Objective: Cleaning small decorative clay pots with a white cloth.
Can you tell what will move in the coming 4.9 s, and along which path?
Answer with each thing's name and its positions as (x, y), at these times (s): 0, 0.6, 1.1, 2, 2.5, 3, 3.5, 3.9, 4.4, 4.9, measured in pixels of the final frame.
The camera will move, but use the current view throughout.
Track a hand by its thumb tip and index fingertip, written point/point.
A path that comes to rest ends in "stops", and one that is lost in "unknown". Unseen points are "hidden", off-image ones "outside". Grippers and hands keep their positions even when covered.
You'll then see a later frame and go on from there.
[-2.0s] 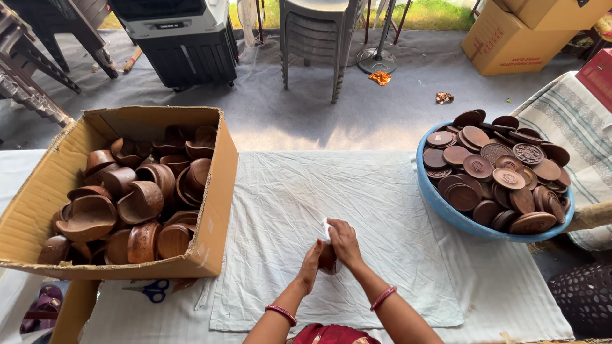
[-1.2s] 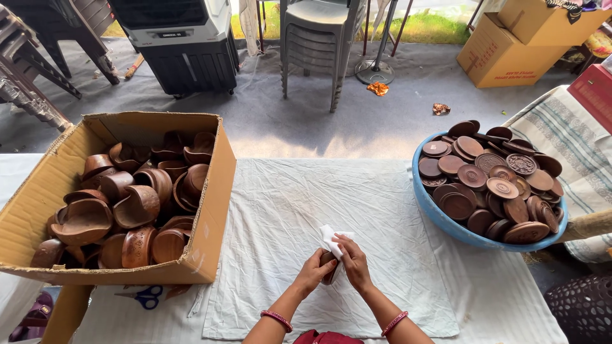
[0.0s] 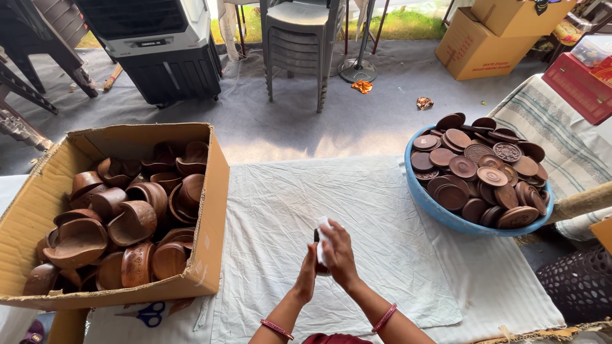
small round brown wooden pot: (320, 255) (325, 260) (321, 256) (315, 250) (316, 264) (305, 247) (302, 254) (297, 258) (303, 257) (297, 259)
small white wiping cloth: (323, 239) (327, 233) (319, 235) (323, 227) (311, 226) (314, 250) (314, 252) (313, 254) (316, 252) (306, 249)
left hand: (308, 245)/(325, 238) (319, 246)/(326, 241) (302, 239)/(319, 234) (299, 231)/(314, 229) (309, 237)/(324, 239) (287, 238)/(305, 235) (287, 242)/(303, 246) (287, 243)/(301, 240) (287, 244)/(301, 247) (275, 246)/(299, 245)
right hand: (326, 244)/(326, 228) (333, 227)/(323, 224) (312, 250)/(309, 236) (327, 229)/(322, 217) (315, 236)/(310, 227) (303, 270)/(300, 251) (300, 269)/(304, 242) (299, 278)/(301, 248) (308, 268)/(314, 243) (298, 260)/(298, 239)

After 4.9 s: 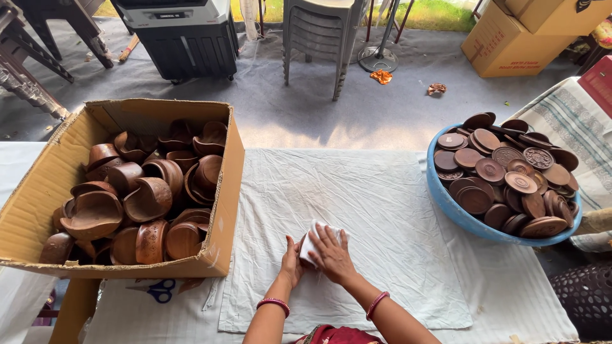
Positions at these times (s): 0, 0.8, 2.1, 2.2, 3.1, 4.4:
left hand: (286, 235)/(311, 237) (294, 235)/(310, 237) (281, 238)/(305, 237) (280, 236)/(311, 239) (284, 236)/(308, 236) (303, 238)/(310, 232)
right hand: (310, 252)/(311, 231) (316, 245)/(314, 232) (307, 250)/(306, 232) (308, 273)/(295, 254) (312, 273)/(315, 248) (310, 265)/(314, 236)

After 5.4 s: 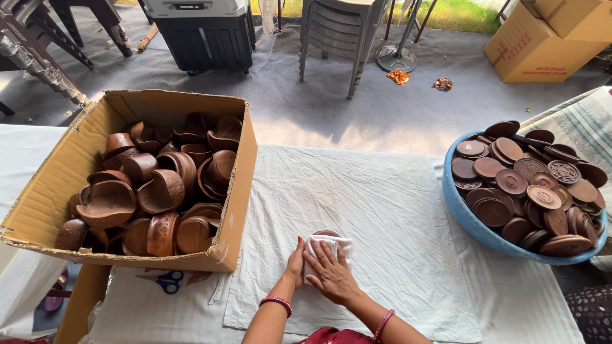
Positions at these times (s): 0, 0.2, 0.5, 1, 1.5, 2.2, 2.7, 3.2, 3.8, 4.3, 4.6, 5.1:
small round brown wooden pot: (324, 245) (315, 254) (318, 252) (311, 253) (313, 256) (322, 243) (319, 256) (314, 253) (318, 253) (325, 255) (313, 258) (317, 257)
small white wiping cloth: (329, 250) (326, 239) (331, 234) (327, 241) (328, 237) (325, 246) (331, 239) (337, 251) (338, 254) (335, 234) (327, 243) (327, 241)
right hand: (307, 276)/(305, 250) (309, 253)/(306, 244) (322, 239)/(324, 223) (304, 262)/(301, 248) (311, 251)/(314, 228) (310, 267)/(302, 252) (321, 240)/(320, 225) (319, 264)/(314, 241) (324, 265)/(324, 242) (335, 228)/(336, 212) (303, 268)/(296, 249) (307, 271)/(299, 256)

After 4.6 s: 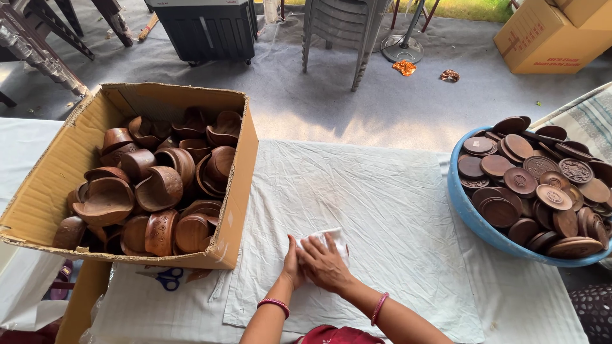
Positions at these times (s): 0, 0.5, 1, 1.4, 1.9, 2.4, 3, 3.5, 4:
small round brown wooden pot: (312, 258) (316, 257) (319, 253) (316, 260) (312, 254) (322, 252) (315, 250) (314, 258) (331, 246)
small white wiping cloth: (326, 244) (326, 242) (340, 254) (331, 244) (334, 253) (340, 252) (336, 248) (331, 248) (338, 254)
left hand: (288, 235)/(317, 240) (287, 236)/(316, 240) (308, 238)/(320, 236) (294, 234)/(320, 239) (306, 238)/(318, 237) (305, 236)/(317, 236) (294, 235)/(315, 233) (300, 237)/(314, 237) (301, 236)/(331, 239)
right hand: (302, 270)/(295, 251) (305, 272)/(298, 257) (323, 266)/(332, 239) (309, 251)/(306, 231) (311, 262)/(312, 238) (340, 249)/(340, 234) (318, 254)/(325, 230) (306, 259)/(310, 233) (320, 276)/(311, 257)

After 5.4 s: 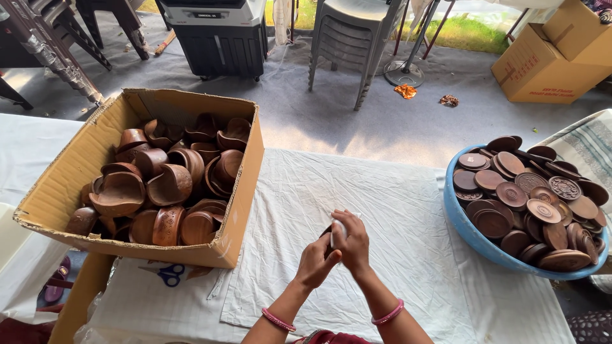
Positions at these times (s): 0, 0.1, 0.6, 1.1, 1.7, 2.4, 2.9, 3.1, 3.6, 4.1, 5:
small round brown wooden pot: (329, 243) (336, 251) (318, 242) (315, 244) (335, 251) (319, 243) (324, 252) (324, 253) (323, 253) (325, 254) (313, 251)
small white wiping cloth: (337, 234) (339, 230) (333, 268) (328, 259) (353, 243) (320, 248) (324, 258) (316, 269) (318, 263) (318, 267) (318, 247)
left hand: (341, 252)/(337, 246) (340, 255)/(334, 252) (285, 233)/(312, 226) (295, 239)/(323, 235) (327, 246)/(335, 236) (300, 236)/(324, 236) (303, 242)/(327, 244) (300, 242)/(324, 242) (298, 244)/(324, 244) (302, 247)/(324, 245) (290, 242)/(320, 240)
right hand: (336, 225)/(334, 214) (341, 220)/(336, 215) (348, 240)/(331, 233) (324, 239)/(323, 240) (361, 215)/(350, 220) (319, 254)/(321, 242) (327, 267)/(326, 264) (323, 270)/(316, 266) (312, 273)/(314, 259) (317, 279)/(324, 273) (314, 264)/(308, 251)

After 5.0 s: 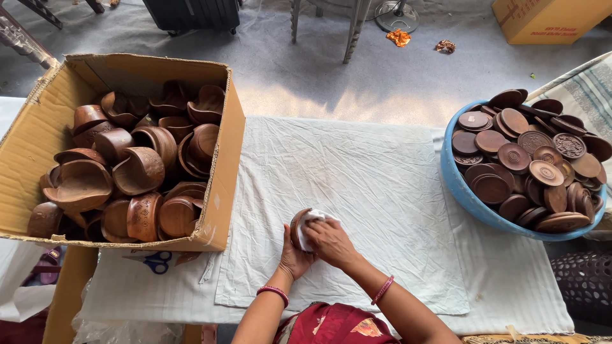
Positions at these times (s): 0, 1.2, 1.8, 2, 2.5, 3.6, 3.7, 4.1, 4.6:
small round brown wooden pot: (306, 230) (317, 233) (321, 239) (324, 236) (327, 227) (321, 236) stops
small white wiping cloth: (312, 226) hidden (345, 227) (321, 253) (330, 238) (324, 253) (319, 263) (346, 233) (339, 241)
left hand: (282, 223)/(313, 217) (293, 226)/(320, 223) (304, 230)/(323, 226) (302, 228)/(322, 226) (318, 233)/(327, 222) (305, 230)/(319, 225) (306, 229)/(324, 227) (307, 228)/(319, 228) (314, 224)/(326, 229)
right hand: (308, 244)/(301, 231) (312, 241)/(320, 242) (335, 251)/(335, 250) (321, 260)/(320, 255) (316, 251)/(318, 242) (329, 264)/(318, 249) (324, 270)/(315, 257) (340, 247)/(330, 238) (341, 256)/(326, 247)

